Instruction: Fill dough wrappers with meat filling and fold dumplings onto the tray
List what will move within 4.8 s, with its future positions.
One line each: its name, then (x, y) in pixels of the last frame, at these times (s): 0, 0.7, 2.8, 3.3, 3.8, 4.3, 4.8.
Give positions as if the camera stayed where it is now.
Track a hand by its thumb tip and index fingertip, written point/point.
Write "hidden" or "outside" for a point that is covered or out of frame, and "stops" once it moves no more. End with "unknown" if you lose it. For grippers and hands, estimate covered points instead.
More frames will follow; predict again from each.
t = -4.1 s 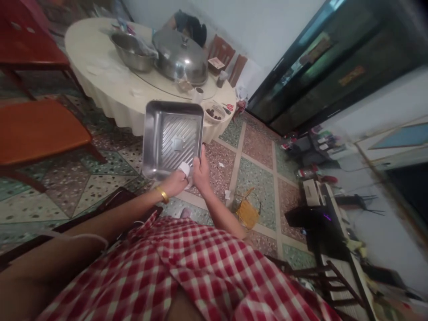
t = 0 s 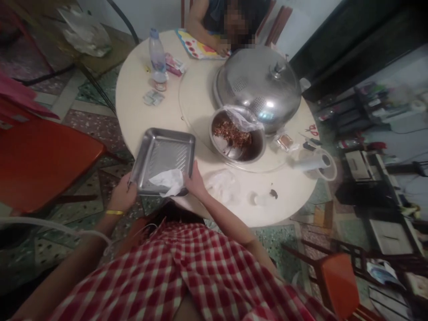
square metal baking tray: (164, 162) (170, 157) hidden (179, 160) (178, 162) (177, 165) (167, 156)
white paper tissue: (169, 182) hidden hidden (147, 179) (167, 176) (189, 181) (182, 167)
left hand: (135, 181)/(134, 172) (141, 172)/(143, 157) unknown

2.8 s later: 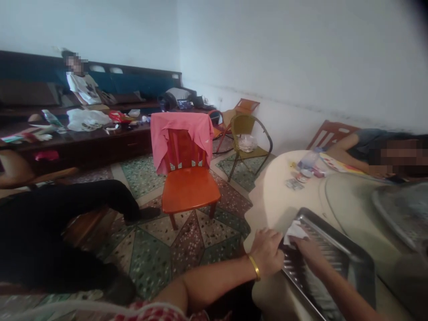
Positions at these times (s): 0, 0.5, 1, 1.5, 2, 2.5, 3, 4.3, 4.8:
square metal baking tray: hidden (324, 263) (324, 265) (323, 268) (309, 245) (301, 230) (302, 244) (303, 244) (306, 245)
white paper tissue: hidden (288, 256) (313, 274) (331, 316) (316, 275) (317, 257) (324, 213) (308, 222) (277, 222)

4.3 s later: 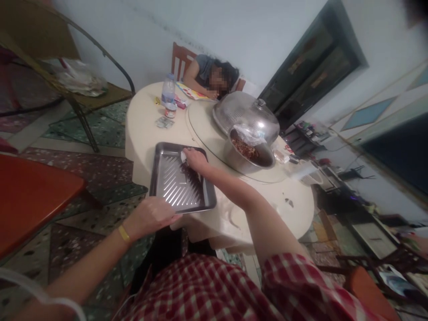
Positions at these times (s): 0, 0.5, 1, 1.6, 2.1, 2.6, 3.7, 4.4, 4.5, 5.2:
white paper tissue: (183, 156) (161, 173) (181, 172) (165, 184) (171, 151) (166, 191) hidden hidden (166, 170) hidden
left hand: (181, 214)/(166, 218) (183, 212)/(166, 216) (182, 211)/(165, 215) (183, 212)/(167, 216) (184, 212)/(168, 216) (184, 212)/(167, 215) (183, 208)/(164, 209) (159, 168)/(158, 174) (160, 167)/(158, 172) (165, 163)/(160, 161)
right hand: (188, 156)/(185, 154) (167, 177)/(156, 173) (176, 170)/(182, 175) (172, 188)/(173, 188) (180, 155)/(174, 152) (171, 195)/(168, 196) (169, 200)/(169, 201) unknown

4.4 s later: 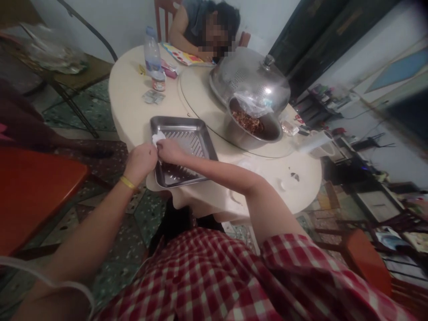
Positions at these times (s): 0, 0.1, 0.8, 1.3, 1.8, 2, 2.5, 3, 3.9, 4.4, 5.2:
white paper tissue: hidden (161, 151) hidden hidden (168, 161) (180, 176) (177, 135) (168, 175) (167, 168) (166, 164) (165, 128)
left hand: (154, 149)/(154, 156) (155, 147)/(154, 153) (159, 143)/(154, 142) (162, 147)/(154, 144) (163, 147)/(155, 143) (163, 147)/(156, 144) (163, 147)/(155, 143) (165, 146)/(157, 142) (166, 146)/(158, 143) (161, 140)/(156, 141) (158, 140)/(155, 141)

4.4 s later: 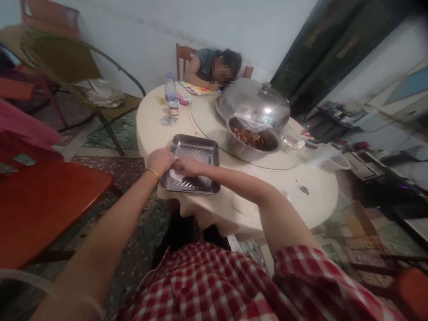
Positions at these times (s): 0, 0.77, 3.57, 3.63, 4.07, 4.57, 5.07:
white paper tissue: (175, 174) (176, 144) (291, 166) stops
left hand: (172, 154)/(169, 155) (170, 153)/(168, 154) (249, 196)/(248, 196) unknown
right hand: (176, 172)/(173, 172) (179, 154)/(176, 151) (273, 193)/(268, 192) (266, 189)/(261, 188) (262, 187)/(256, 187) (261, 192)/(254, 192) (255, 198)/(249, 197)

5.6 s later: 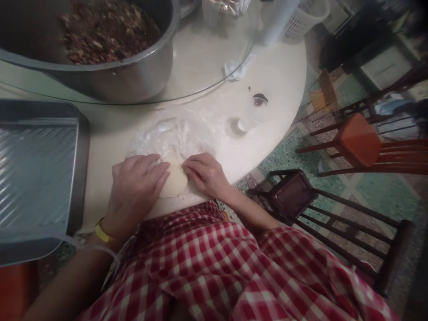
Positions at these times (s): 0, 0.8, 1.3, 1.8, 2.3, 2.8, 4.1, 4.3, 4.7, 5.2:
left hand: (166, 171)/(168, 168) (165, 173)/(170, 166) (167, 173)/(169, 169) (168, 169)/(170, 167) (171, 166)/(169, 165) (169, 168)/(168, 168) (168, 169)/(166, 164) (170, 168)/(170, 163) (169, 164)/(166, 166) (166, 172)/(164, 176)
right hand: (187, 168)/(180, 167) (178, 167)/(174, 165) (178, 168)/(174, 165) (177, 169)/(173, 166) (179, 167)/(173, 164) (178, 167)/(173, 163) (175, 169)/(172, 163) (177, 167)/(173, 162) (179, 165)/(172, 161) (183, 166)/(169, 162)

